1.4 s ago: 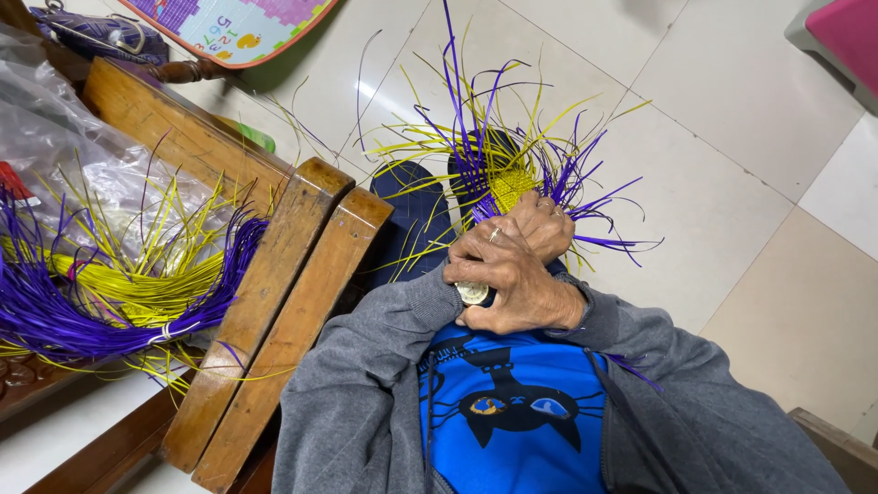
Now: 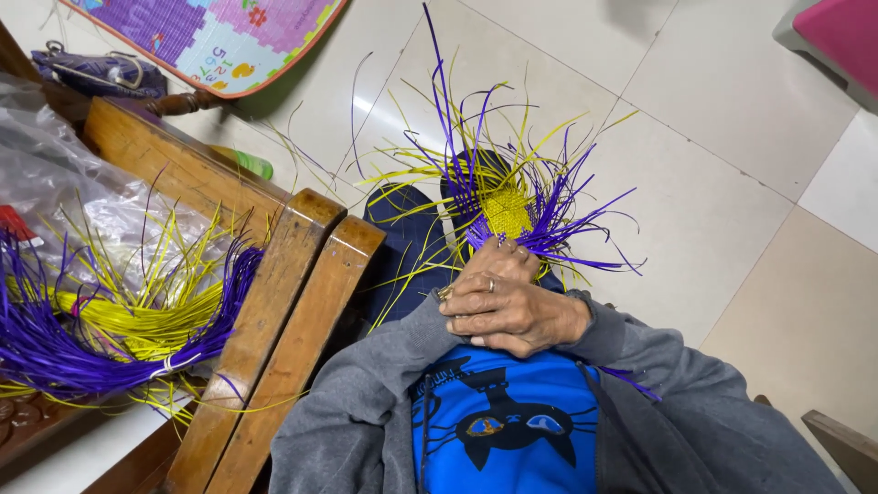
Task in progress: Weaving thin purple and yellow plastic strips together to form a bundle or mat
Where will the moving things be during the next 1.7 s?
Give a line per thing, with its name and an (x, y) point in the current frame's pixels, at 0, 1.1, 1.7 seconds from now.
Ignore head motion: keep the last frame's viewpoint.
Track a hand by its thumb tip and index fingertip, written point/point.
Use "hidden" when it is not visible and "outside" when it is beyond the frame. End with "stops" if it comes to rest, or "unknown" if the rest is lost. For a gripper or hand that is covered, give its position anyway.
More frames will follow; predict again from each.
left hand: (522, 270)/(529, 260) (617, 307)/(626, 288) (464, 219)/(456, 216)
right hand: (475, 335)/(449, 328) (466, 320)/(451, 319) (486, 220)/(486, 203)

